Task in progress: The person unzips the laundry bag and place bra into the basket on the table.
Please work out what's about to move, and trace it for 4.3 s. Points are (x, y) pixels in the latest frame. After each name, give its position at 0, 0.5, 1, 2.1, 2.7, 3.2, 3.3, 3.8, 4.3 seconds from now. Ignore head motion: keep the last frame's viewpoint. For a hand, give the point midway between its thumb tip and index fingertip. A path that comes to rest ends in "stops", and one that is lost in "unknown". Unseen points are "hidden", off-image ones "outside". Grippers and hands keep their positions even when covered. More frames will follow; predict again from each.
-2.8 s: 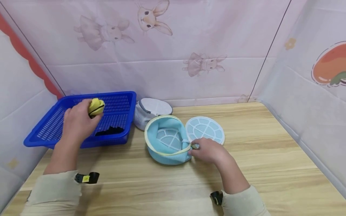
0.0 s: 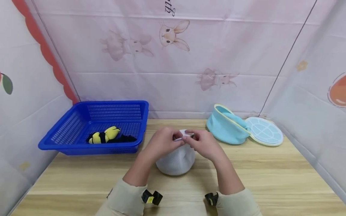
right hand: (181, 135) (177, 147) (178, 143) (185, 142) (181, 137) (179, 133) (179, 132) (179, 133) (186, 132)

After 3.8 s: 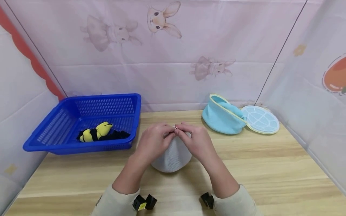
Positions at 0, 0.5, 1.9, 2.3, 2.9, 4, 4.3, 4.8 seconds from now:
white mesh laundry bag with gray zipper: (172, 155) (171, 152) stops
left hand: (175, 133) (171, 133) (170, 131) (173, 131) (171, 129) (174, 131) (170, 128) (174, 130)
right hand: (173, 128) (181, 126) (182, 125) (177, 127) (181, 127) (178, 129) (183, 125) (178, 128)

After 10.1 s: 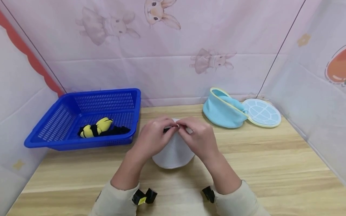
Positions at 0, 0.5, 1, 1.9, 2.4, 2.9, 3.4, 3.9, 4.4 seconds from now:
white mesh laundry bag with gray zipper: (174, 151) (173, 146) (172, 150) (173, 147) (172, 148) (176, 143) (175, 147) (178, 141) (176, 148)
right hand: (177, 124) (184, 121) (175, 126) (179, 124) (181, 123) (184, 121) (177, 125) (187, 118) (177, 125)

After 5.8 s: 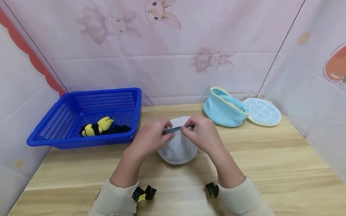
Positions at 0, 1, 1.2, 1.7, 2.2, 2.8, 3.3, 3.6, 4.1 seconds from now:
white mesh laundry bag with gray zipper: (178, 145) (180, 139) (182, 140) (189, 146) (188, 153) (184, 149) (191, 153) (190, 150) (184, 149)
black bra: hidden hidden hidden (193, 140) (193, 140) (200, 148) (188, 130) (152, 112) (120, 122)
left hand: (171, 132) (173, 131) (173, 127) (182, 151) (188, 143) (197, 143) (185, 129) (151, 110) (118, 118)
right hand: (182, 128) (188, 120) (192, 116) (198, 111) (198, 117) (197, 125) (198, 122) (199, 119) (191, 117)

